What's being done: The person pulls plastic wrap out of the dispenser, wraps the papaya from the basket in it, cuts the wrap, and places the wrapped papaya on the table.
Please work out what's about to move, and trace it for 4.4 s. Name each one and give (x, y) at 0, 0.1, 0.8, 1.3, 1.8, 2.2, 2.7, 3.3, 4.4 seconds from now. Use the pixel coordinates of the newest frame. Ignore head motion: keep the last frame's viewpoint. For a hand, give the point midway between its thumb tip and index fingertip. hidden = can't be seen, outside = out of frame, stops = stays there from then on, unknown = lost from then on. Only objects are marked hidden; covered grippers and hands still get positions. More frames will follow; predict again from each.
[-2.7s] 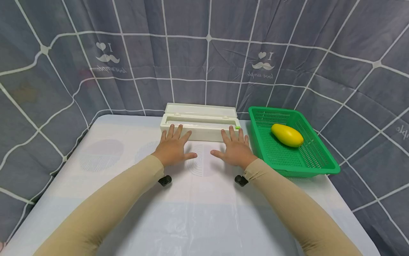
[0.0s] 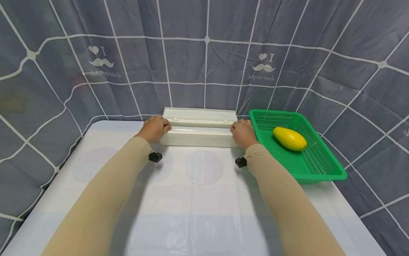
clear plastic wrap sheet: (201, 130) (201, 130) (201, 129) (201, 129) (201, 127) (201, 125) (200, 123) (200, 121) (200, 117)
left hand: (168, 128) (168, 127) (167, 126) (166, 123) (165, 120) (164, 117) (162, 113) (160, 107) (154, 99)
right hand: (229, 129) (230, 129) (230, 128) (231, 127) (232, 125) (234, 122) (234, 119) (237, 116) (243, 109)

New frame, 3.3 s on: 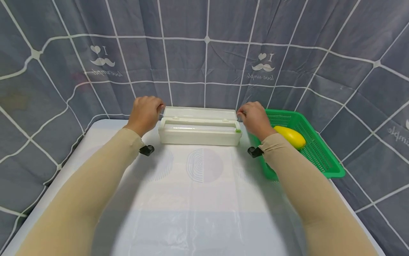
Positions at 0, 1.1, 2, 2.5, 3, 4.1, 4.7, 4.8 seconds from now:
clear plastic wrap sheet: (201, 119) (201, 116) (201, 111) (201, 109) (201, 110) (201, 127) (200, 149) (199, 153)
left hand: (161, 106) (156, 98) (150, 90) (147, 87) (142, 87) (141, 118) (143, 164) (144, 171)
right hand: (237, 115) (242, 108) (247, 101) (251, 98) (256, 99) (260, 129) (251, 169) (250, 176)

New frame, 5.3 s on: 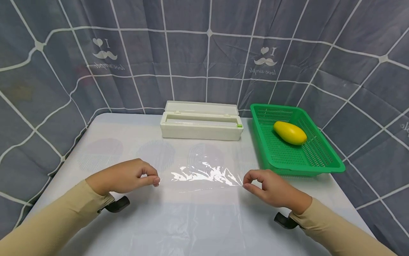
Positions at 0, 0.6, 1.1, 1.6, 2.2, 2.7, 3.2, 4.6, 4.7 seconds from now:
left hand: (155, 185) (161, 182) (163, 188) (164, 183) stops
right hand: (243, 188) (235, 187) (232, 191) (233, 192) (233, 192) (236, 196) (256, 163) (291, 134) (291, 134)

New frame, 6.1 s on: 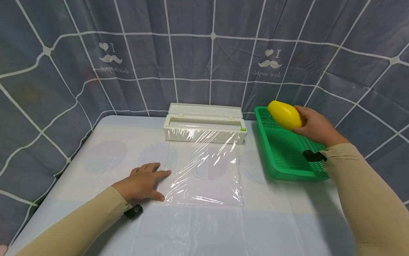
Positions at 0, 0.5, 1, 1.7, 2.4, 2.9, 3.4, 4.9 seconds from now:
yellow papaya: (286, 115) (255, 121) (222, 143) (200, 163) (200, 165) (201, 165) hidden (201, 167)
left hand: (165, 187) (165, 187) (165, 187) (165, 187) (165, 186) (163, 187) (160, 191) (155, 199)
right hand: (291, 118) (261, 123) (227, 144) (206, 162) stops

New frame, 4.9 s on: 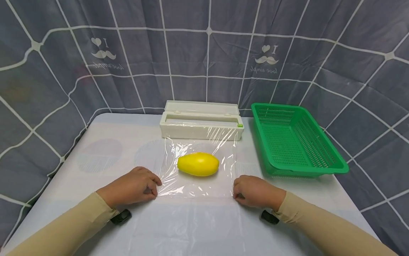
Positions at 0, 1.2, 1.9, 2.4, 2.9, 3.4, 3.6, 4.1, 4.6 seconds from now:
yellow papaya: (198, 164) (199, 159) (198, 155) (198, 153) stops
clear plastic wrap sheet: (199, 164) (199, 152) (199, 149) (199, 147) stops
left hand: (152, 198) (157, 164) (160, 147) (162, 145) (165, 145) (172, 151) (172, 149) (172, 149) (167, 145)
right hand: (235, 201) (237, 157) (236, 147) (235, 147) (236, 146) (235, 146) (235, 147) (209, 151) (205, 154)

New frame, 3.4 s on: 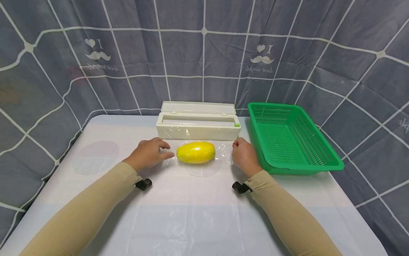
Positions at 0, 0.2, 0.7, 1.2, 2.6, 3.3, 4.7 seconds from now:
yellow papaya: (196, 152) (196, 152) (194, 152) (195, 152) (195, 151) (196, 150) (195, 141)
clear plastic wrap sheet: (198, 146) (199, 146) (196, 145) (196, 145) (197, 143) (197, 143) (196, 137)
left hand: (169, 152) (169, 150) (169, 150) (164, 146) (180, 151) (181, 151) (181, 138)
right hand: (232, 146) (232, 146) (206, 151) (202, 154) (206, 152) (206, 149) (203, 140)

